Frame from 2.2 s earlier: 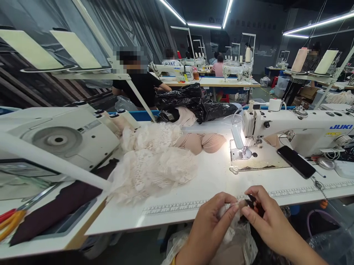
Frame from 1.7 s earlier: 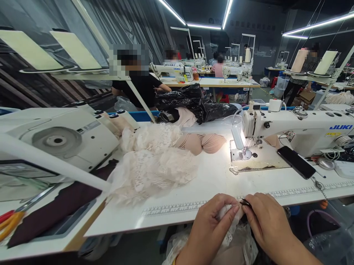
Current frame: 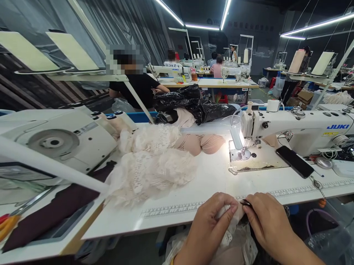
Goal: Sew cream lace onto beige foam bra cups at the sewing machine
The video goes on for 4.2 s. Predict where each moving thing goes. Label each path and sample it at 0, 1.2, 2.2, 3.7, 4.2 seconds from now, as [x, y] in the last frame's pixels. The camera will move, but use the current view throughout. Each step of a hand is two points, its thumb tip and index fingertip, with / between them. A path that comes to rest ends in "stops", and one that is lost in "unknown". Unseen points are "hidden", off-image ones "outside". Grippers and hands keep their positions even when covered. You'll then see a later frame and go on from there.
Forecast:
bra cup with cream lace: [235, 227] [235, 227] [233, 214] [233, 232] [230, 233]
orange thread snips: [246, 202] [243, 203] [266, 179] [272, 184] [272, 184]
left hand: [235, 206]/[238, 210] [235, 206]/[239, 214] [227, 198]/[232, 196] [231, 207]/[229, 215] [230, 206]/[227, 215]
right hand: [248, 207]/[243, 204] [251, 205]/[243, 205] [255, 179]/[259, 183] [243, 198]/[248, 209] [253, 195]/[249, 194]

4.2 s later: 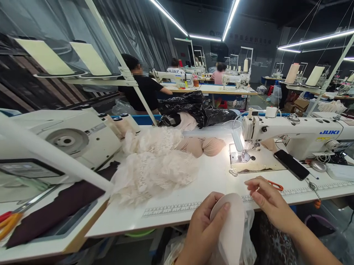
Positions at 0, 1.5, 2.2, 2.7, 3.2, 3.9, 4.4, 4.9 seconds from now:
bra cup with cream lace: [232, 227] [232, 222] [230, 220] [232, 223] [232, 225] [233, 231] [234, 228] [236, 224]
left hand: [232, 202]/[229, 211] [238, 213]/[237, 203] [235, 210]/[232, 200] [238, 214]/[233, 204] [240, 217]/[236, 206] [241, 219]/[236, 223] unknown
right hand: [253, 193]/[249, 193] [258, 197]/[257, 195] [253, 214]/[250, 218] [250, 204]/[253, 216] [249, 209]/[250, 219] [253, 219]/[253, 230] unknown

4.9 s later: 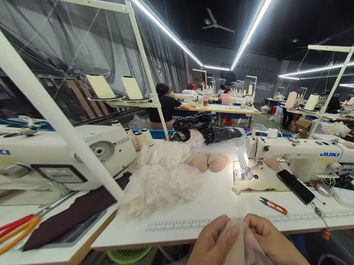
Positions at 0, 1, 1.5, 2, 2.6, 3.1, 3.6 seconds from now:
bra cup with cream lace: [239, 243] [241, 256] [243, 257] [243, 252] [240, 182] [235, 177] [231, 174]
left hand: [241, 227]/[230, 244] [247, 230]/[237, 248] [247, 231]/[243, 239] [248, 246]/[248, 221] [236, 178]/[239, 183] [240, 174]/[242, 178] [239, 177]/[241, 180]
right hand: [244, 231]/[243, 237] [252, 227]/[250, 224] [249, 229]/[250, 238] [248, 223]/[253, 235] [246, 185]/[245, 190] [249, 182]/[245, 183] [254, 189]/[254, 191]

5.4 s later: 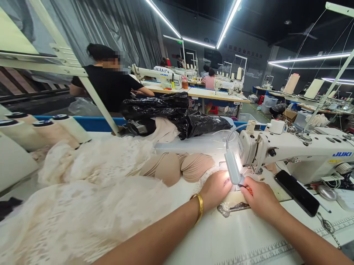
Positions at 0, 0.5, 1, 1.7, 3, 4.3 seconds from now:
bra cup with cream lace: [217, 180] [217, 179] [217, 180] [213, 184] [216, 183] [230, 247]
orange thread snips: [247, 189] [250, 190] [247, 190] [246, 189] [245, 200] [261, 183]
left hand: [233, 179]/[228, 187] [234, 180]/[233, 189] [236, 182]/[235, 192] [236, 191]/[236, 197] [236, 188]/[236, 197] outside/[247, 222]
right hand: [245, 188]/[246, 193] [247, 190]/[249, 194] [245, 190]/[246, 195] [246, 191]/[247, 196] [240, 202]/[238, 198] [250, 255]/[235, 239]

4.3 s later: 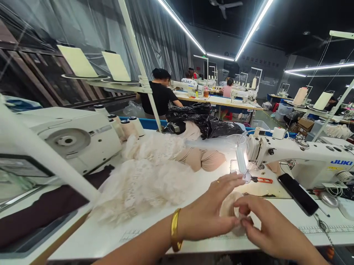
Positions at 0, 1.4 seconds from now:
bra cup with cream lace: [233, 212] [238, 200]
left hand: [239, 228]/[247, 198] [226, 210]/[230, 212]
right hand: [247, 222]/[237, 208] [251, 191]/[244, 195]

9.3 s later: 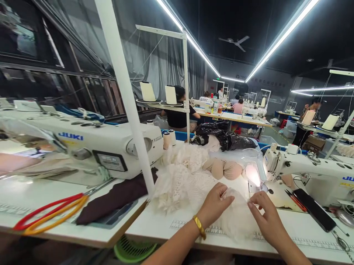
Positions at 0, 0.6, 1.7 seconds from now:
bra cup with cream lace: [238, 215] [236, 200] [243, 214]
left hand: [233, 197]/[227, 200] [216, 178]/[224, 171] [259, 214]/[261, 183]
right hand: [250, 202]/[250, 209] [253, 190]/[253, 199] [255, 207]/[253, 210]

